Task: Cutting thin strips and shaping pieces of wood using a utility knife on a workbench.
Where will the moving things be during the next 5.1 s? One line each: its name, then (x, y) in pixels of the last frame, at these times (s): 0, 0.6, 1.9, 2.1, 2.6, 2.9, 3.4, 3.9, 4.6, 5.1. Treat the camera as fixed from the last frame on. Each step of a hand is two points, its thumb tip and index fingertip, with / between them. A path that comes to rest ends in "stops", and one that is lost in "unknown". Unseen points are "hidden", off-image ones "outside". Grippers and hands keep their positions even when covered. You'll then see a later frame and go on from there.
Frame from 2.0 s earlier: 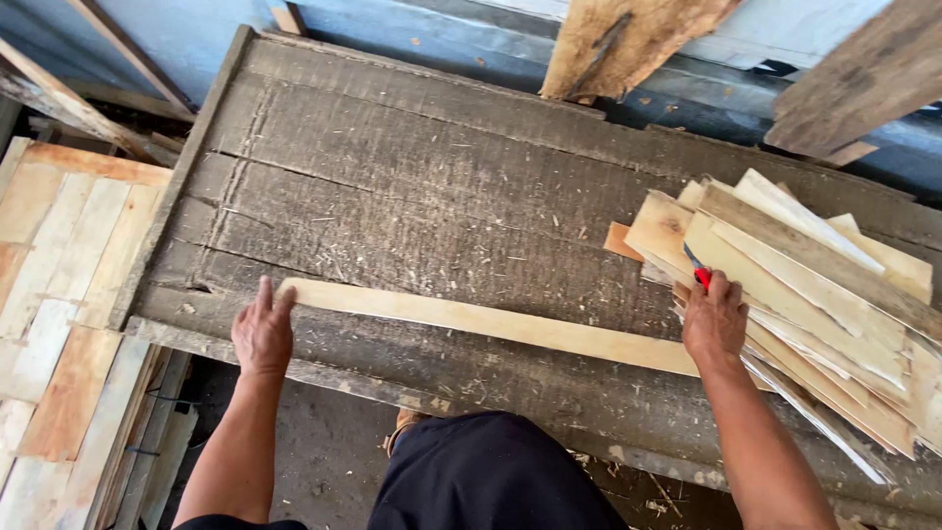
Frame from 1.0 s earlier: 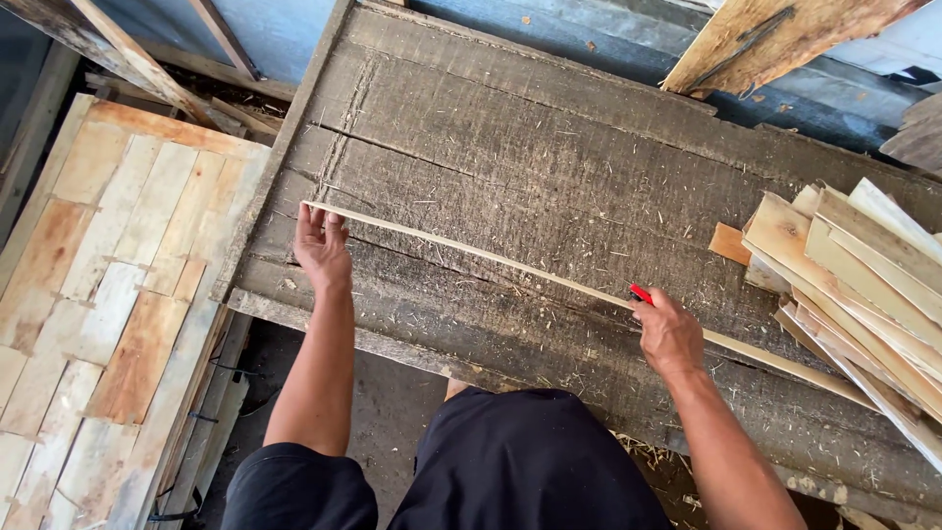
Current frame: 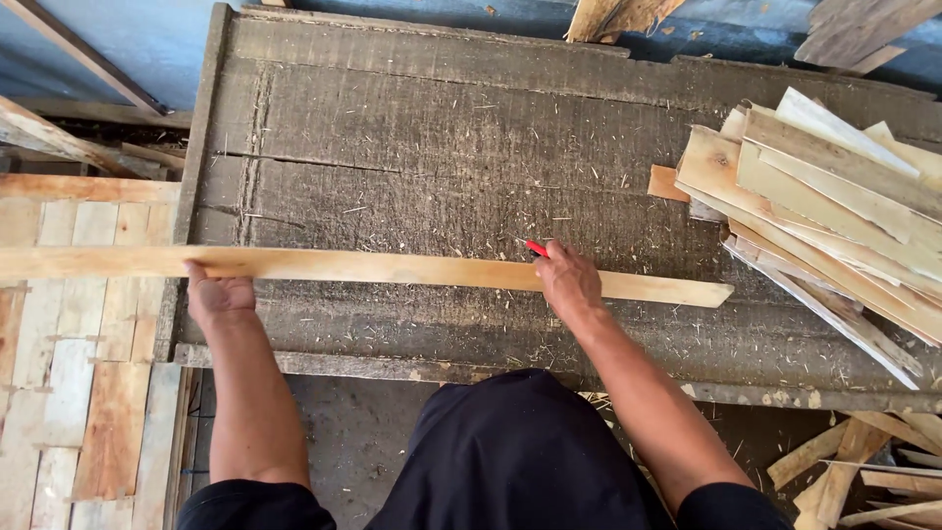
long thin wood strip: (346, 266) (347, 262) (520, 245) (518, 241) (474, 226) (497, 248) (481, 231) (390, 107) outside (393, 198)
red utility knife: (537, 249) (487, 241) (636, 242) (645, 235) (599, 232) (587, 247) (602, 236) (640, 228) (578, 286) (598, 297)
left hand: (181, 263)/(202, 246) (245, 258)/(255, 255) (415, 223)/(421, 222) (416, 225)/(423, 221) (425, 226)/(426, 225) (426, 223)/(423, 228) (429, 221)/(428, 222) (296, 69)/(307, 65) outside (483, 204)/(449, 202)
right hand: (549, 273)/(549, 271) (497, 254)/(500, 258) (602, 298)/(633, 256) (606, 291)/(639, 247) (578, 282)/(601, 247) (579, 286)/(588, 275) (574, 290)/(595, 267) (593, 255)/(615, 238) (584, 317)/(584, 310) (596, 320)/(603, 310)

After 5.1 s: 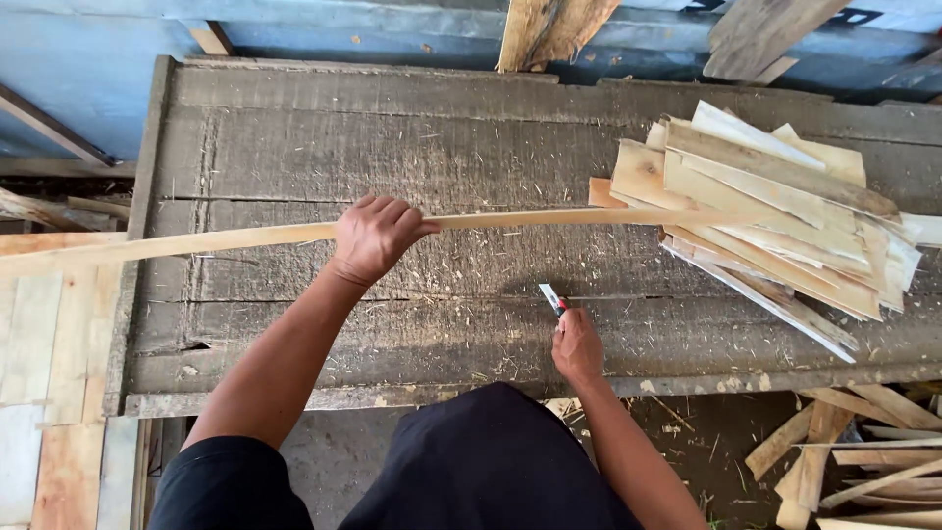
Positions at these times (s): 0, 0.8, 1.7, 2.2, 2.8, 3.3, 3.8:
long thin wood strip: (353, 228) (333, 276) (381, 318) (383, 304) (394, 302) stops
red utility knife: (559, 309) (566, 329) (585, 309) (563, 292) (574, 309) (567, 283) (535, 246)
left hand: (439, 228)/(407, 229) (402, 257)/(383, 262) (456, 302)/(421, 308) (428, 310)/(420, 291) (368, 315)/(360, 320) (368, 309)/(364, 313) (360, 326)/(363, 332)
right hand: (559, 331)/(565, 322) (560, 328)/(568, 319) (588, 302)/(587, 297) (556, 300)/(561, 290) (566, 313)/(572, 286) (556, 294)/(573, 270) (534, 259)/(537, 238)

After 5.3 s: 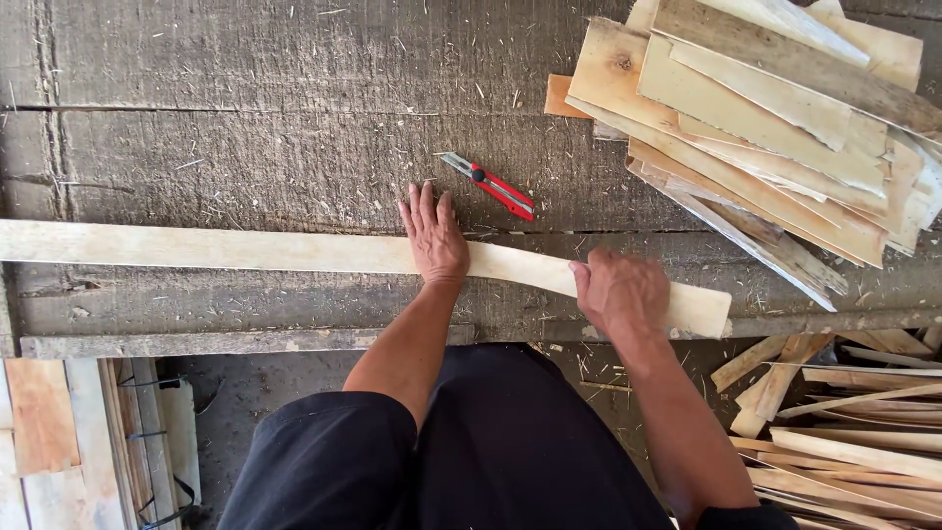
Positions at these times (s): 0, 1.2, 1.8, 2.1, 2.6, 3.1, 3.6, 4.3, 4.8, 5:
long thin wood strip: (324, 252) (306, 263) (327, 272) (369, 278) (373, 280) (420, 258) (421, 256) (431, 259) (451, 264) (458, 265)
left hand: (448, 212)/(446, 190) (419, 222)/(411, 212) (434, 235)/(413, 235) (425, 234)/(414, 224) (421, 234)/(413, 224) (393, 228)/(381, 219) (400, 209)/(378, 190) stops
right hand: (575, 265)/(599, 274) (531, 266)/(539, 263) (484, 285)/(515, 289) (479, 289)/(513, 303) (474, 294)/(504, 301) (568, 263)/(588, 247) (491, 284)/(495, 252) (485, 287)/(494, 248) (475, 291)/(488, 255) (474, 293)/(490, 259)

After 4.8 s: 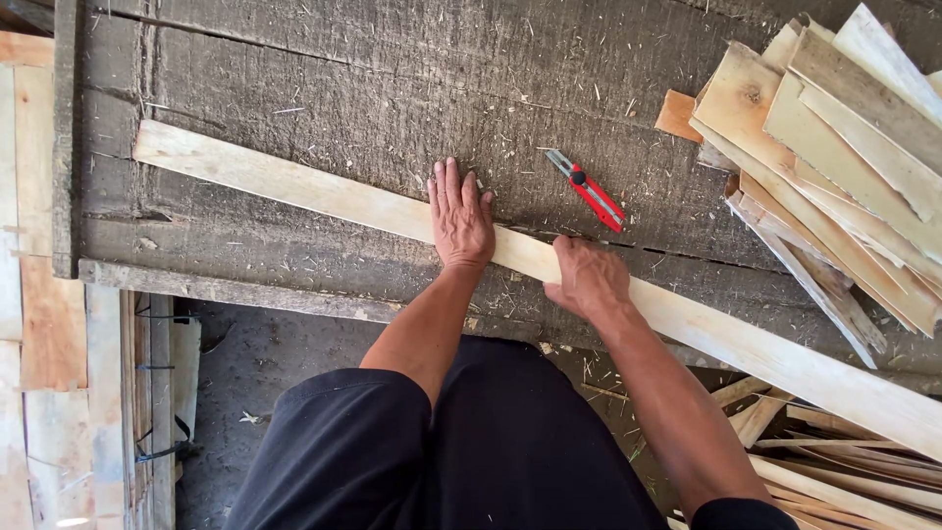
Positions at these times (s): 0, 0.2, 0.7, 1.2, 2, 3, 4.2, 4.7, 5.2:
long thin wood strip: (530, 258) (537, 260) (582, 269) (611, 285) (606, 284) (566, 277) (510, 267) (451, 270) (439, 269)
left hand: (487, 192)/(469, 171) (486, 190)/(469, 171) (446, 199)/(421, 207) (476, 208)/(458, 211) (474, 217)/(459, 201) (442, 256)/(427, 224) (453, 239)/(419, 232) (382, 225)/(331, 243) (367, 236)/(311, 257)
right hand: (550, 288)/(569, 254) (549, 290)/(570, 259) (602, 299)/(620, 265) (533, 283)/(513, 226) (544, 292)/(523, 229) (572, 300)/(588, 255) (580, 287)/(610, 278) (590, 270)/(599, 282) (574, 258)/(586, 269)

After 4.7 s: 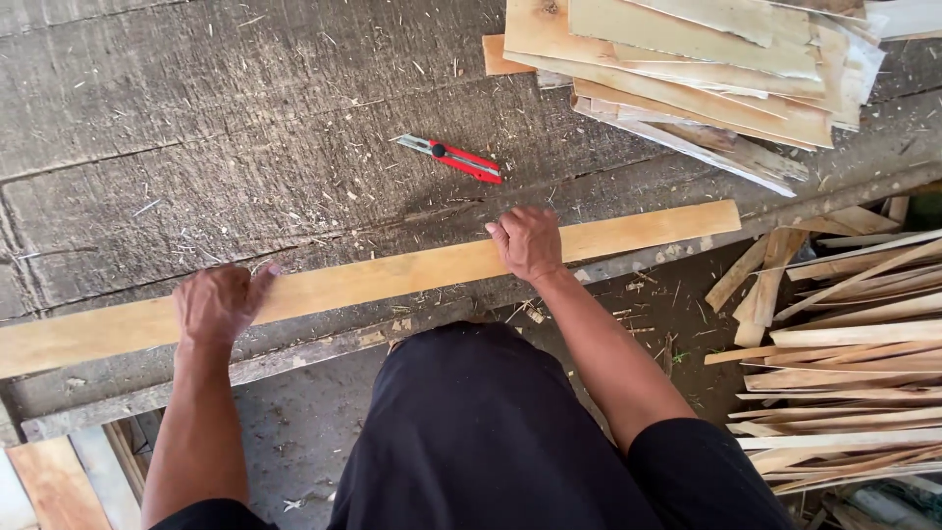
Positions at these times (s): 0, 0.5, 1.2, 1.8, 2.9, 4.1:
long thin wood strip: (361, 281) (351, 285) (357, 274) (350, 276) (379, 258) (335, 194)
left hand: (278, 268)/(240, 305) (267, 284)/(223, 326) (448, 267)/(431, 227) (455, 265)/(440, 226) (364, 284)/(297, 261) (220, 209)/(225, 207)
right hand: (488, 225)/(504, 232) (476, 221)/(494, 226) (498, 243)/(520, 231) (491, 242)/(515, 231) (512, 264)/(498, 223) (527, 216)/(500, 166)

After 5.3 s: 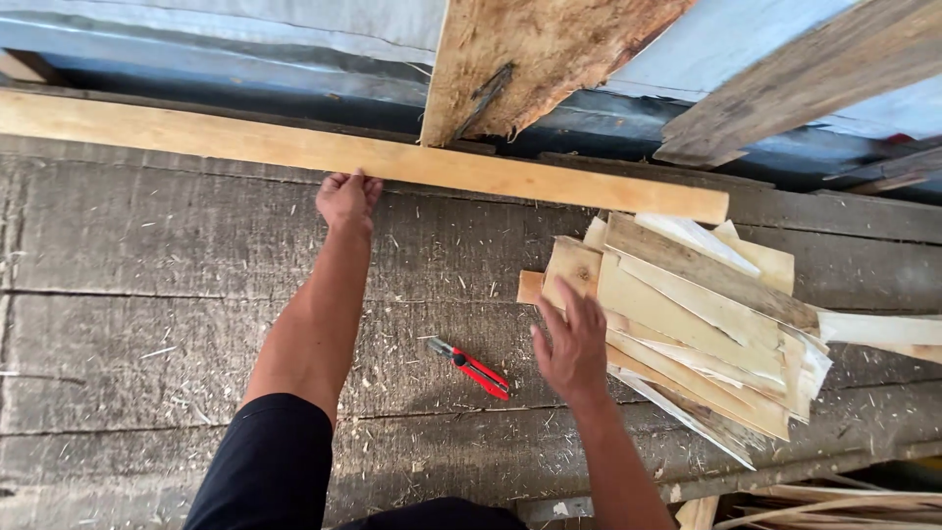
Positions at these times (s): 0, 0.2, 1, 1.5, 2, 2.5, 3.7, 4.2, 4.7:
long thin wood strip: (361, 156) (373, 153) (367, 151) (362, 146) (361, 149) (363, 138) (85, 357) (78, 375) (121, 387)
red utility knife: (471, 368) (471, 368) (471, 368) (471, 368) (471, 368) (471, 368) (489, 372) (513, 391) (519, 399)
left hand: (357, 167)/(353, 172) (361, 161)/(357, 166) (367, 161)/(365, 164) (373, 159)/(372, 163) (364, 159)/(365, 161) (357, 143)/(357, 148) outside (7, 409)/outside (438, 326)/(454, 308)
right hand: (535, 327)/(542, 293) (533, 388)/(539, 359) (517, 414)/(521, 384) (522, 417)/(525, 388) (518, 417)/(520, 390) (513, 423)/(514, 397) (499, 393)/(511, 367) (533, 407)/(538, 391) (534, 421)/(539, 400)

